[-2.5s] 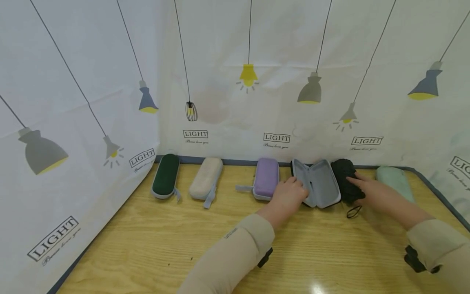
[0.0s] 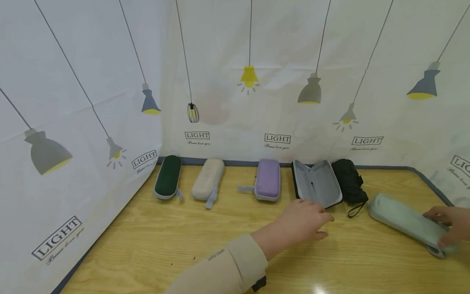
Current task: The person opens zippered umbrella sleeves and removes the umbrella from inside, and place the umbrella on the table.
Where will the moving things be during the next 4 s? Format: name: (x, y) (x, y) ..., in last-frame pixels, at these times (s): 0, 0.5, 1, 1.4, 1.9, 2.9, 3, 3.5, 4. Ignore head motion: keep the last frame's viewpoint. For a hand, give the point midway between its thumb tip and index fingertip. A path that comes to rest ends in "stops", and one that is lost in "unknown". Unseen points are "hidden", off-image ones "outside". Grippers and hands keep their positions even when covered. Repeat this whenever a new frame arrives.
mint green zippered umbrella case: hidden (394, 235) (364, 237) (341, 239) (317, 240) (290, 236) (288, 235) (282, 233) (278, 232)
left hand: (326, 226) (326, 237) (314, 239) (311, 237) (294, 231) (269, 232) (267, 231) (263, 232) (262, 229)

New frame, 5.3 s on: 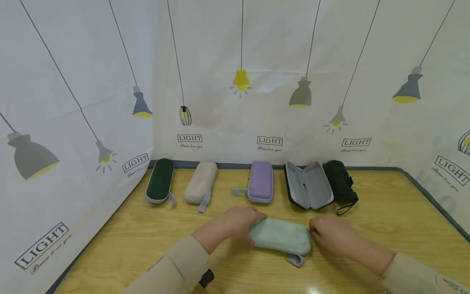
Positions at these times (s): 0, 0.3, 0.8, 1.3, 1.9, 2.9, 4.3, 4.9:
left hand: (259, 227) (269, 230) (285, 243) (281, 243) (279, 248) (283, 252) (256, 225) (266, 239)
right hand: (308, 231) (312, 235) (312, 244) (308, 253) (304, 251) (293, 232) (288, 254) (283, 254)

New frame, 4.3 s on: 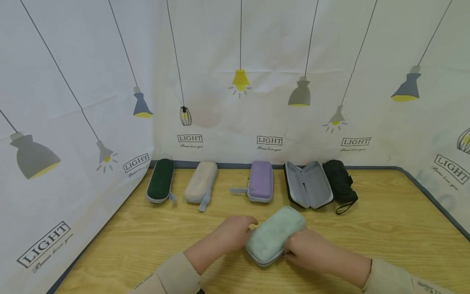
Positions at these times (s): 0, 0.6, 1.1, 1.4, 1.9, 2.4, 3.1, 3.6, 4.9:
left hand: (256, 224) (266, 238) (263, 236) (263, 234) (261, 234) (259, 225) (270, 214) (272, 218) (262, 215)
right hand: (287, 253) (283, 253) (282, 253) (289, 252) (304, 252) (305, 254) (293, 260) (295, 260) (303, 260)

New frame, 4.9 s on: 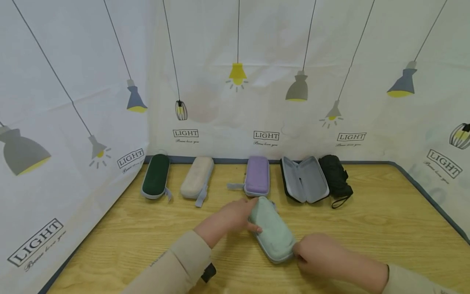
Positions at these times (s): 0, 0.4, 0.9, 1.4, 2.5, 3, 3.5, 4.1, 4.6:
left hand: (259, 210) (267, 208) (267, 209) (267, 210) (270, 213) (258, 212) (254, 219) stops
right hand: (299, 255) (286, 265) (287, 262) (294, 245) (290, 220) (287, 221) (255, 251) (257, 255) (270, 256)

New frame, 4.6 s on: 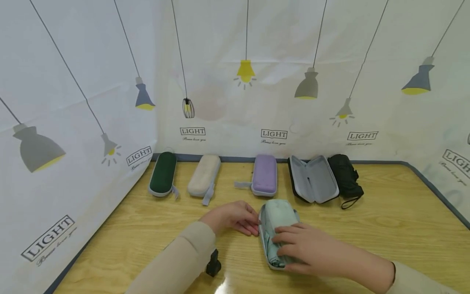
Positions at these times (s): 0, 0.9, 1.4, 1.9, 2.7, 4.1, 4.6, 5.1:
mint green zippered umbrella case: (283, 234) (295, 234) (296, 233) stops
right hand: (278, 257) (303, 236) (303, 229) (296, 226) (273, 220) (272, 220) (270, 223) (270, 225)

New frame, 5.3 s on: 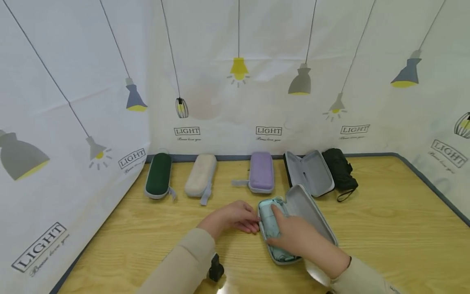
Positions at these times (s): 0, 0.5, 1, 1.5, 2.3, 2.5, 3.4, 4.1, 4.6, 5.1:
mint green zippered umbrella case: (296, 229) (293, 228) (291, 228) (292, 227) (292, 228) (292, 228) (292, 228) (292, 228) (303, 230) (321, 232)
light blue folded umbrella: (278, 231) (277, 229) (276, 229) (277, 228) (313, 210) (322, 208) (337, 228) (335, 228) (342, 229) (361, 231)
left hand: (259, 217) (260, 218) (259, 220) (260, 220) (259, 218) (260, 219) (259, 218) (262, 220) (270, 222) (286, 223)
right hand: (268, 219) (267, 217) (266, 215) (273, 212) (306, 194) (317, 193) (329, 211) (323, 221) (332, 227) (351, 229)

